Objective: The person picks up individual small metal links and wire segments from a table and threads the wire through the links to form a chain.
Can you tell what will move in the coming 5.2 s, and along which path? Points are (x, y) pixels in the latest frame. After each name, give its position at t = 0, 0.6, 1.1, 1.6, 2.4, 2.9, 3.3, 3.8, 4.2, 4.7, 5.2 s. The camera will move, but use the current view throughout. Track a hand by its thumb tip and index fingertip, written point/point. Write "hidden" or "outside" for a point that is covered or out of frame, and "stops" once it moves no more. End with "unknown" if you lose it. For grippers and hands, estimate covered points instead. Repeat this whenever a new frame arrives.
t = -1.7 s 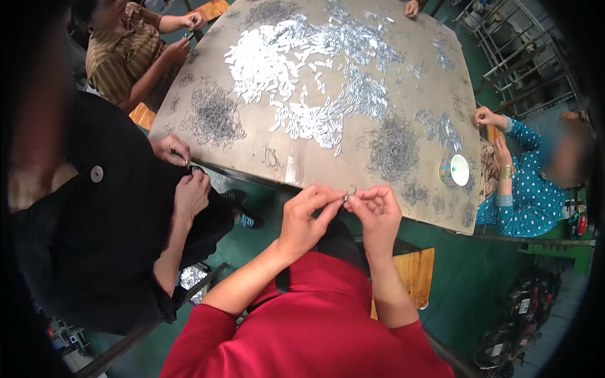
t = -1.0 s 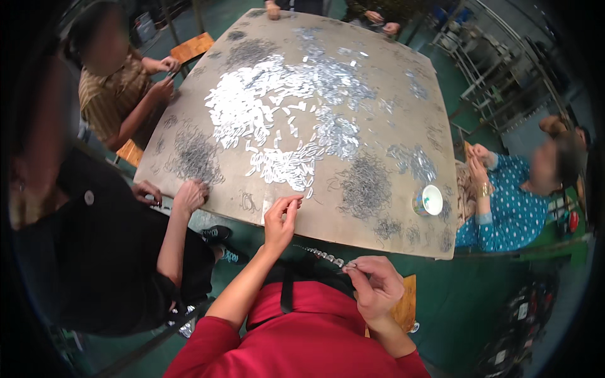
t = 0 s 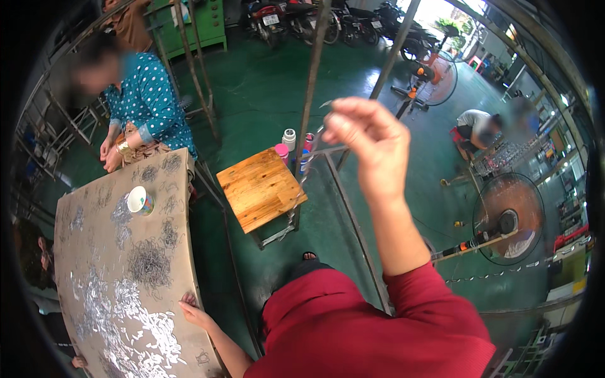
long chain of metal links: (308, 161) (423, 111) (435, 101) (422, 102) (420, 121) (420, 121) (421, 125) (425, 125) hidden hidden hidden
left hand: (179, 302)/(187, 293) (176, 303)/(182, 295) (177, 300)/(179, 297) (173, 306)/(177, 300) (170, 309)/(175, 301) (169, 309)/(174, 304) (169, 311)/(174, 307) (171, 310)/(176, 305) (179, 318)/(181, 312) (176, 310)/(175, 311) (181, 312)/(178, 312)
right hand: (334, 122)/(334, 105) (467, 38)/(468, 32) (484, 14)/(485, 13) (478, 10)/(483, 12) (430, 146)/(430, 146) (379, 172)/(389, 160) (376, 165)/(377, 161) (383, 166)/(383, 168) (371, 200)/(373, 197) (290, 226)/(296, 219) (192, 295)/(199, 286)

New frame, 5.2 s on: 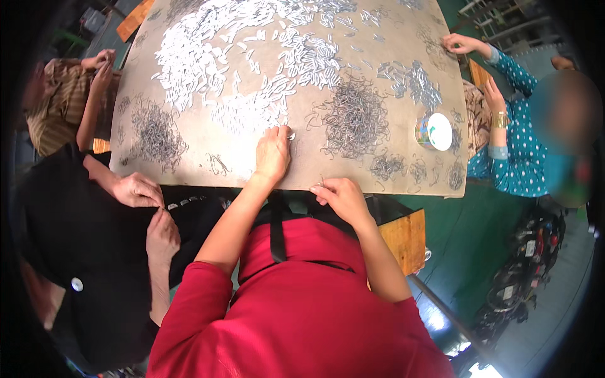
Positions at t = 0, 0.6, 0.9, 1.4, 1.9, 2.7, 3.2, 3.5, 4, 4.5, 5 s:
short chain of metal links and wire hooks: (321, 182) (308, 155) (299, 145) (295, 136) (281, 119) (278, 121) (291, 119) (298, 120) (315, 125) (311, 131) (310, 117)
left hand: (286, 142)/(286, 137) (294, 136)/(295, 133) (292, 134)/(294, 131) (289, 130)/(290, 126) (277, 123)/(279, 117) (275, 127)/(276, 120) (287, 124)/(288, 117) (292, 124)/(292, 118) (284, 108)/(279, 106) (298, 120)/(294, 114) (305, 114)/(306, 113)
right hand: (313, 189)/(321, 195) (300, 163)/(309, 168) (293, 156)/(305, 164) (291, 148)/(304, 156) (334, 111)/(335, 109) (341, 113)/(343, 106) (313, 119)/(319, 107) (308, 118)/(316, 111) (324, 125)/(332, 120) (317, 130)/(324, 127) (316, 122)/(324, 118)

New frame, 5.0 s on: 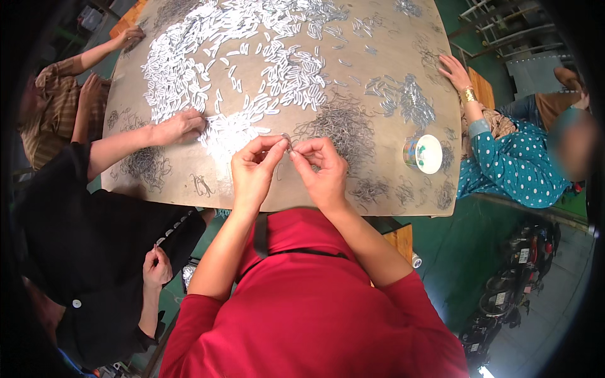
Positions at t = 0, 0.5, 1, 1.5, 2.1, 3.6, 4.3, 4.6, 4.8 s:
short chain of metal links and wire hooks: (288, 147) (281, 131) (272, 131) (279, 140) (269, 154) (283, 162) (277, 150) (280, 143) (280, 143)
left hand: (283, 145)/(285, 143) (277, 138)/(276, 132) (269, 139)/(267, 132) (274, 146)/(274, 141) (264, 159)/(264, 154) (263, 133)/(264, 128) (270, 145)/(271, 136) (274, 145)/(275, 135) (270, 143)/(271, 134)
right hand: (294, 153)/(302, 149) (338, 102)/(339, 97) (342, 103)/(341, 101) (356, 104)/(355, 101) (299, 131)/(297, 125) (297, 157)/(305, 152) (284, 160)/(291, 160) (286, 155)/(290, 155) (341, 117)/(343, 110)

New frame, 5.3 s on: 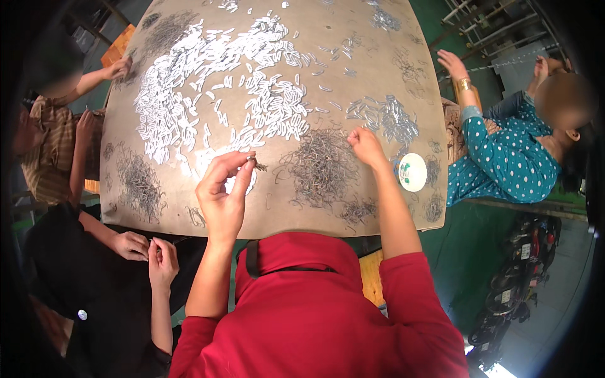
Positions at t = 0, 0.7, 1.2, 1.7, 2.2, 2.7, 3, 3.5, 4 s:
short chain of metal links and wire hooks: (258, 164) (257, 173) (248, 175) (250, 182) (252, 166) (261, 161) (261, 162) (254, 147) (236, 159)
left hand: (248, 166)/(247, 156) (250, 174)/(248, 157) (245, 170)/(240, 168) (232, 159)/(230, 152) (238, 165)/(239, 153) (235, 156)/(234, 143) (240, 159)/(238, 147) (253, 155)/(250, 148) (231, 155)/(232, 144)
right hand: (348, 138)/(352, 137) (272, 164)/(278, 157) (264, 169)/(275, 162) (262, 187)/(269, 181) (258, 184)/(270, 181) (360, 190)/(360, 186) (357, 197)/(357, 195) (358, 182)/(358, 181) (256, 154)/(257, 150)

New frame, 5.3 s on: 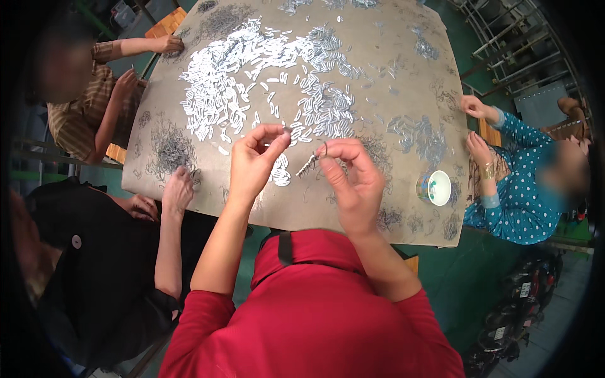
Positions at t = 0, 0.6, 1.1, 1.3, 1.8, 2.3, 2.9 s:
short chain of metal links and wire hooks: (310, 163) (308, 147) (280, 131) (275, 135) (267, 145) (277, 150) (285, 157)
left hand: (286, 137)/(285, 131) (297, 139)/(299, 128) (254, 129)/(260, 117) (250, 135)/(255, 121) (247, 141)/(253, 129) (271, 144)/(271, 133) (279, 160)/(280, 146)
right hand: (322, 160)/(325, 156) (309, 160)/(317, 149) (364, 139)/(364, 137) (353, 139)/(355, 137) (355, 138)/(355, 140) (367, 151)/(366, 146) (303, 149)/(316, 137)

